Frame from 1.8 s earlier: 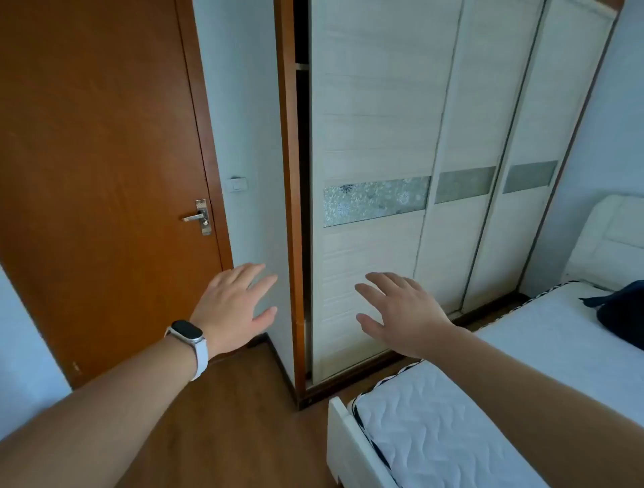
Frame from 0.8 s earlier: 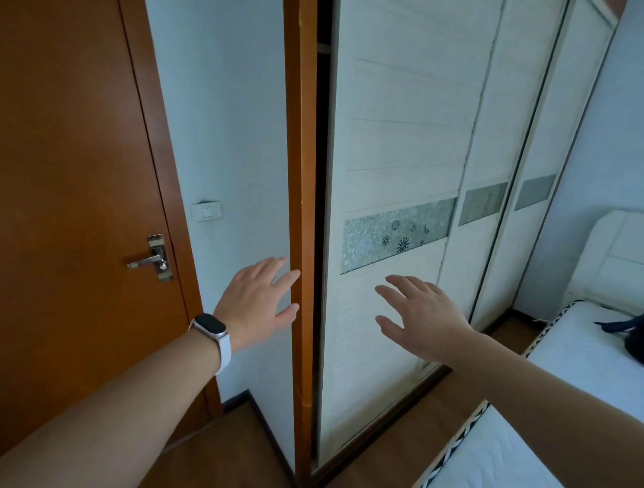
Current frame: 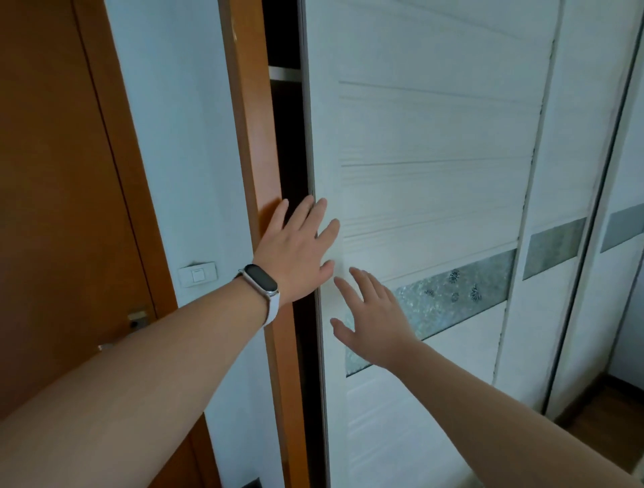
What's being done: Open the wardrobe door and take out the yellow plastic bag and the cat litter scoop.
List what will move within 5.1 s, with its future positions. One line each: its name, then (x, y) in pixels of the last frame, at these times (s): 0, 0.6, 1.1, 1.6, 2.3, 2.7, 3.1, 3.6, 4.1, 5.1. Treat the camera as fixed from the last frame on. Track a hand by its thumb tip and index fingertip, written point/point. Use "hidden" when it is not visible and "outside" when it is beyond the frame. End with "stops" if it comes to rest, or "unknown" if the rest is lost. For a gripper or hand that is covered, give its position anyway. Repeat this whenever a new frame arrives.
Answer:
white sliding wardrobe door: (423, 241) (423, 238) (441, 242) (471, 238) (510, 234) (527, 228) (537, 226) (544, 226) (479, 371) (479, 371)
left hand: (335, 257)/(335, 214) (329, 250)/(330, 199) (357, 243)/(360, 198) (406, 235)/(407, 196) (466, 221)/(470, 182) (494, 216)/(493, 181) (509, 213)/(508, 179) (512, 212)/(511, 180) (481, 226)/(482, 205) (373, 337)/(364, 336)
right hand: (333, 320)/(340, 281) (318, 299)/(331, 257) (345, 293)/(357, 252) (391, 273)/(405, 238) (453, 256)/(468, 229) (477, 250)/(492, 223) (492, 244)/(505, 219) (495, 241)/(511, 214) (502, 247)/(511, 228) (408, 318)/(408, 316)

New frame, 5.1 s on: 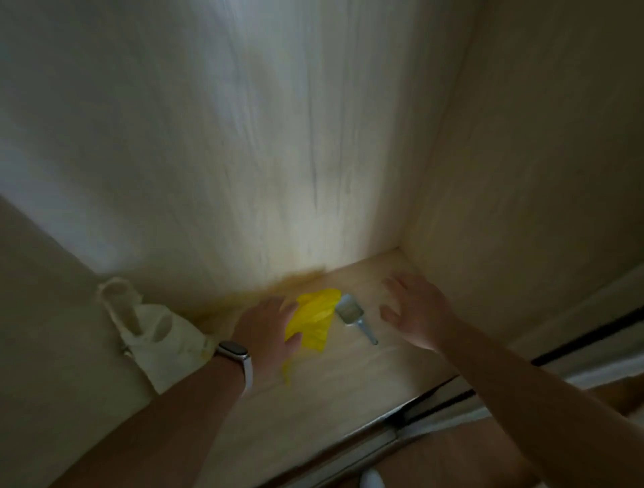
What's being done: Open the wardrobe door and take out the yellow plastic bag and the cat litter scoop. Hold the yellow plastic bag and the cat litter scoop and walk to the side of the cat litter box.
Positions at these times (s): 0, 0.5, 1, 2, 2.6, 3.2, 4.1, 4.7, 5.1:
yellow plastic bag: (312, 319) (312, 319) (308, 319) (286, 316) (210, 391) outside outside outside hidden
gray-green slotted litter scoop: (353, 314) (353, 314) (350, 312) (329, 323) (278, 360) (220, 485) outside outside hidden
left hand: (299, 337)/(292, 315) (306, 340)/(297, 322) (307, 351)/(296, 331) (278, 341)/(272, 331) (205, 406)/(183, 374) outside outside unknown
right hand: (381, 308)/(386, 290) (362, 328)/(363, 315) (359, 338)/(367, 328) (349, 342)/(354, 343) (314, 376)/(318, 374) (269, 460)/(278, 452) outside outside unknown

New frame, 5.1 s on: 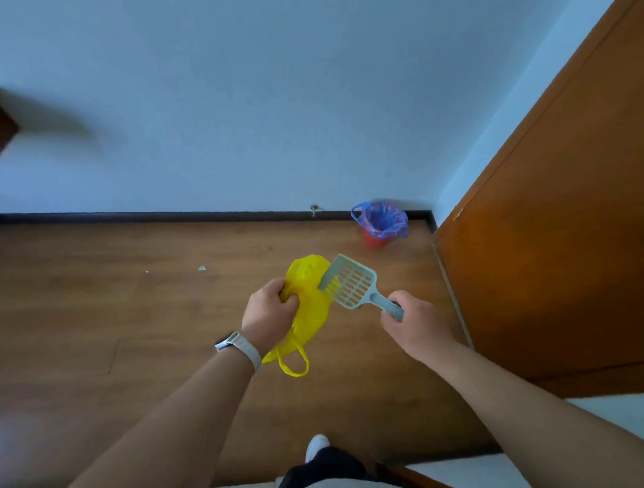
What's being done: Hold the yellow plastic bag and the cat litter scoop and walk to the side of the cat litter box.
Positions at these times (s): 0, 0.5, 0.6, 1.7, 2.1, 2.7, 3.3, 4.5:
yellow plastic bag: (306, 302) (282, 249) (283, 237) (106, 188) outside outside outside outside
gray-green slotted litter scoop: (355, 285) (326, 224) (325, 211) (135, 140) outside outside outside outside
left hand: (292, 296)/(291, 298) (263, 251)/(261, 257) (266, 237)/(262, 242) (82, 196)/(81, 202) outside outside outside outside
right hand: (381, 312)/(386, 311) (354, 247)/(358, 247) (353, 231)/(356, 231) (174, 146)/(181, 147) (3, 134)/(13, 134) outside outside outside

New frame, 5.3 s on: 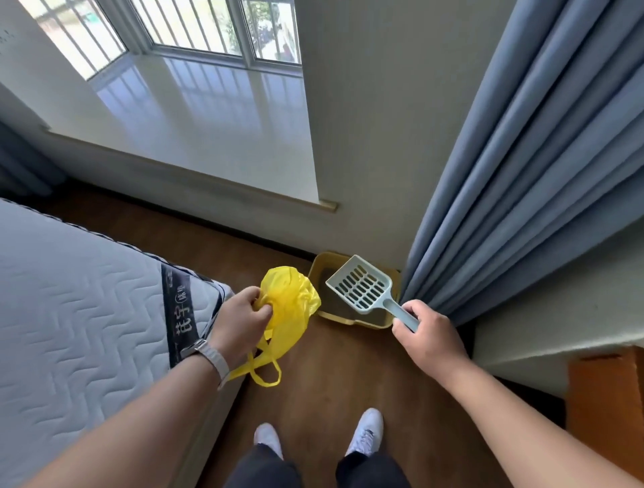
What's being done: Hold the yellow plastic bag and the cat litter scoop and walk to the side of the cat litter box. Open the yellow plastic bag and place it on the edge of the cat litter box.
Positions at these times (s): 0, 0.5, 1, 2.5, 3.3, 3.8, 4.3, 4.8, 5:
yellow plastic bag: (286, 309) (304, 292) (316, 302) (316, 296) (341, 303) (342, 301) (344, 299) (350, 304) (349, 302)
gray-green slotted litter scoop: (366, 288) (358, 274) (349, 293) (336, 310) (337, 315) stops
left hand: (266, 307)/(262, 313) (292, 288)/(289, 290) (310, 299)/(310, 300) (311, 293)/(312, 292) (339, 296)/(341, 299) (327, 291)/(328, 294) (330, 287)/(328, 288) (327, 294)/(324, 296) (328, 290)/(328, 290)
right hand: (395, 319)/(400, 320) (381, 305)/(384, 307) (365, 310)/(367, 311) (344, 319)/(350, 313) (341, 300)/(345, 298) (358, 302)/(356, 302) (373, 295)/(371, 296) (383, 296)/(381, 297) (380, 298)/(377, 297)

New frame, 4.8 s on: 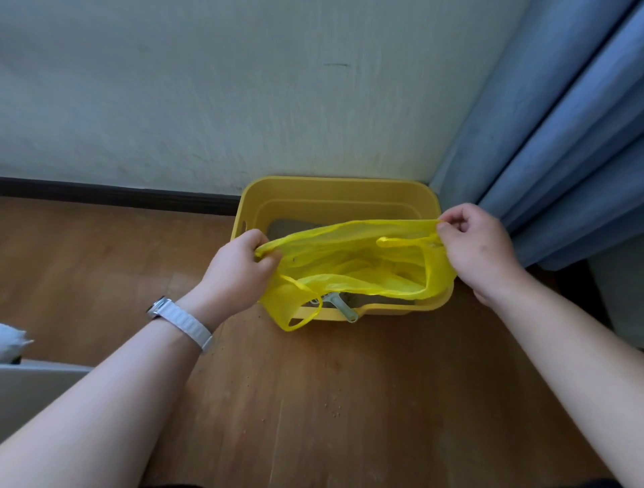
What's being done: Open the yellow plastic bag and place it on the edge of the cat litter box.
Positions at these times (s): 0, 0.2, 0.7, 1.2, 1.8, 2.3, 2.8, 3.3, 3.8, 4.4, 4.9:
yellow plastic bag: (352, 264) (349, 258) (343, 268) (344, 262) (348, 266) (349, 262) (356, 263) (326, 302) (293, 334) (300, 322) (304, 320)
left hand: (279, 250)/(273, 258) (281, 238)/(282, 236) (314, 266)/(288, 231) (285, 244)/(293, 242) (282, 239)/(283, 242) (285, 235)/(277, 235) (298, 229)/(288, 238) (274, 303)/(266, 262) (252, 292)/(253, 271) (261, 307)/(251, 299) (260, 290)/(258, 288)
right hand: (439, 220)/(434, 222) (431, 226)/(426, 224) (379, 252)/(397, 218) (417, 247)/(421, 246) (410, 232)/(406, 237) (412, 237)/(413, 228) (420, 227)/(415, 249) (372, 270)/(384, 291) (338, 333)/(348, 347) (337, 298)/(350, 294) (335, 278)/(346, 286)

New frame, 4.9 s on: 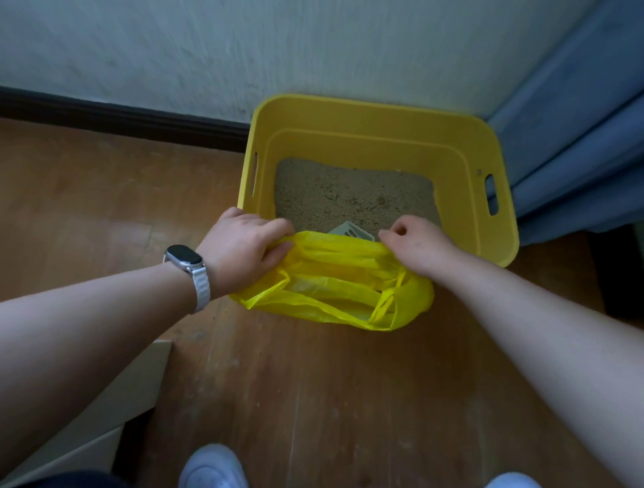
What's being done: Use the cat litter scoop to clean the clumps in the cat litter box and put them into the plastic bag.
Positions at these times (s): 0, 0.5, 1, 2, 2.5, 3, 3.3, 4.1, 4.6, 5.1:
yellow plastic bag: (342, 280) (332, 298) (337, 289) (339, 286) (340, 286) (339, 285) (340, 286) (336, 289) (340, 293) (339, 294)
gray-green slotted litter scoop: (351, 231) (347, 244) (355, 221) (419, 232) (366, 239) (310, 233) (309, 234) (371, 174) (416, 184) (381, 206)
cat litter clumps: hidden hidden hidden (372, 248) (344, 242) (289, 234) (289, 235) (363, 172) (408, 181) (367, 211)
left hand: (290, 241)/(283, 239) (287, 256)/(273, 254) (288, 256)/(274, 254) (286, 250)/(267, 251) (288, 250)/(266, 251) (284, 249)/(264, 250) (284, 250)/(264, 251) (288, 255)/(273, 256) (296, 258)/(281, 254) (295, 260)/(279, 254)
right hand: (378, 229)/(390, 240) (362, 262)/(372, 255) (385, 235)/(391, 234) (439, 226)/(440, 227) (386, 241)/(393, 243) (329, 237)/(335, 239) (326, 238)/(331, 237) (399, 195)/(400, 198) (450, 201)/(448, 200) (416, 221)/(415, 223)

